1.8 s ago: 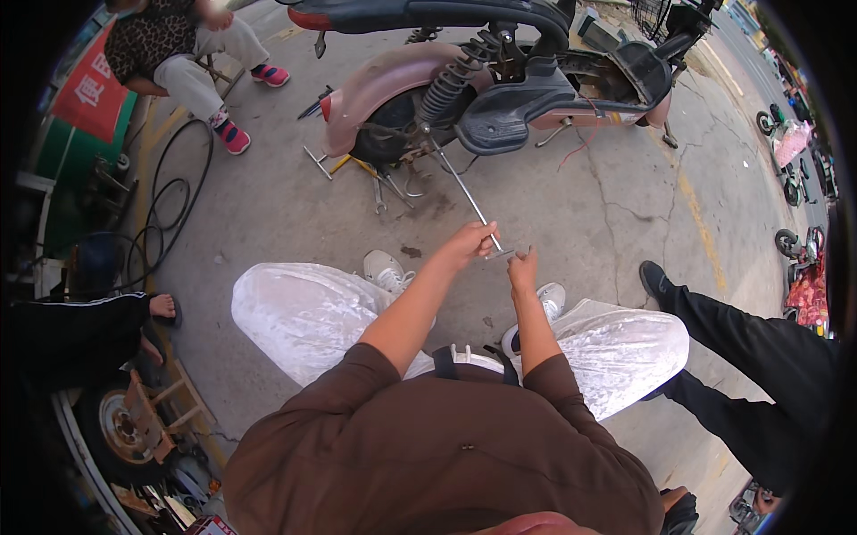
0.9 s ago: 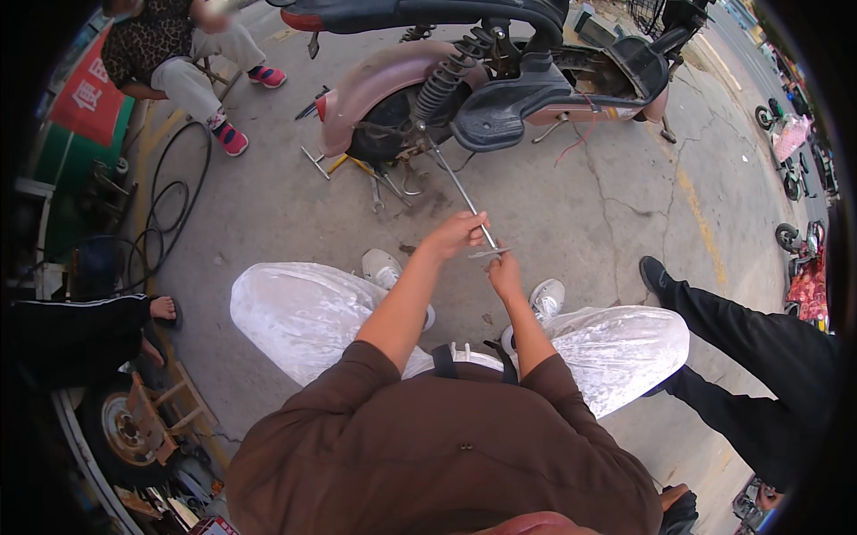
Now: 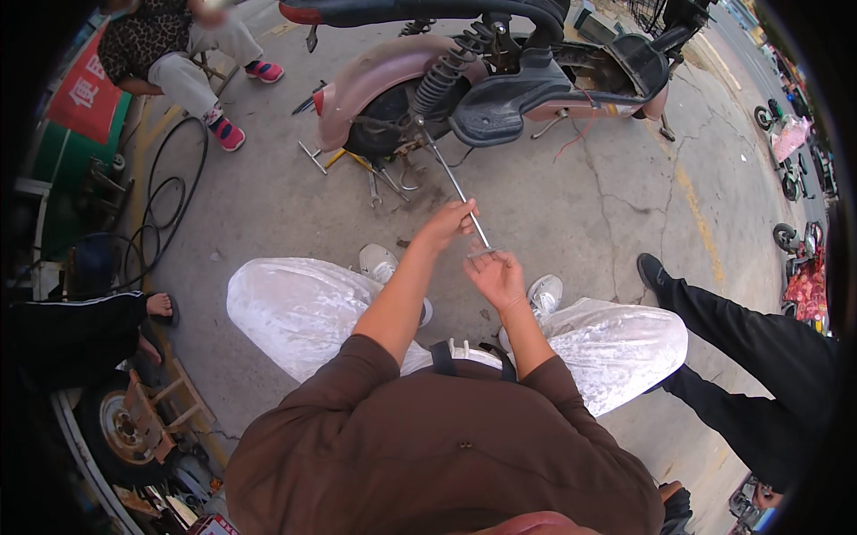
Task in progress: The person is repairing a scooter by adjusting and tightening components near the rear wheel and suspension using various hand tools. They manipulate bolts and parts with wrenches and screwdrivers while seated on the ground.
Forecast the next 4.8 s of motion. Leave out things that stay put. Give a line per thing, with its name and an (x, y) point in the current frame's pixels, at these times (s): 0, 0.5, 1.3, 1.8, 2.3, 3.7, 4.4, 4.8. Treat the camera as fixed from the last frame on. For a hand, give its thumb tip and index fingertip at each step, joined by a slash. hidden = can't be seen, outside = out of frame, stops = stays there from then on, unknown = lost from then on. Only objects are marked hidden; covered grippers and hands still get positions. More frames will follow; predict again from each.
T-handle socket wrench: (457, 187) (451, 195) (444, 227) (467, 245) (460, 250) (518, 232) (457, 234) (450, 197)
small dark scrap of debris: (403, 243) (403, 243) (403, 243) (403, 243) (403, 243) (501, 196) (510, 200) (510, 200)
left hand: (473, 200)/(475, 215) (429, 145)/(432, 145) (389, 168)/(395, 172) (400, 243)/(398, 241) (393, 243)/(391, 243) (401, 246)/(402, 243) (403, 228)/(403, 228) (432, 174)/(446, 173)
right hand: (496, 249)/(481, 241) (469, 243)/(469, 232) (473, 263)/(470, 258) (478, 269)/(474, 273) (473, 272)/(472, 279) (523, 261)/(518, 265) (482, 261)/(473, 262) (478, 246)/(465, 243)

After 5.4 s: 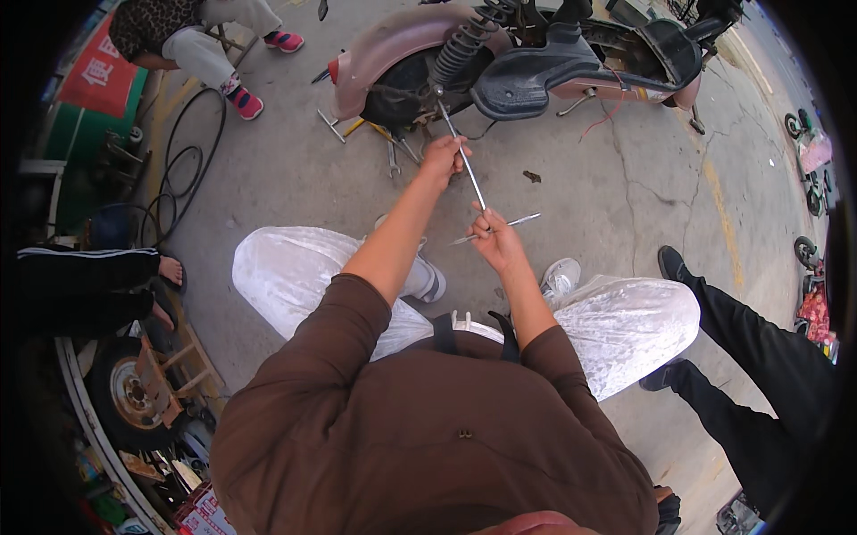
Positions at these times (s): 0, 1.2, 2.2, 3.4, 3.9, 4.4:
left hand: (457, 141)/(465, 140) (482, 186)/(483, 192) (492, 195)/(493, 207) (480, 181)/(485, 189) (475, 175)/(480, 183) (473, 171)/(481, 180)
right hand: (487, 210)/(474, 205) (484, 223)/(487, 212) (521, 213)/(529, 200) (503, 228)/(501, 205) (471, 244)/(463, 226) (516, 217)/(513, 202)

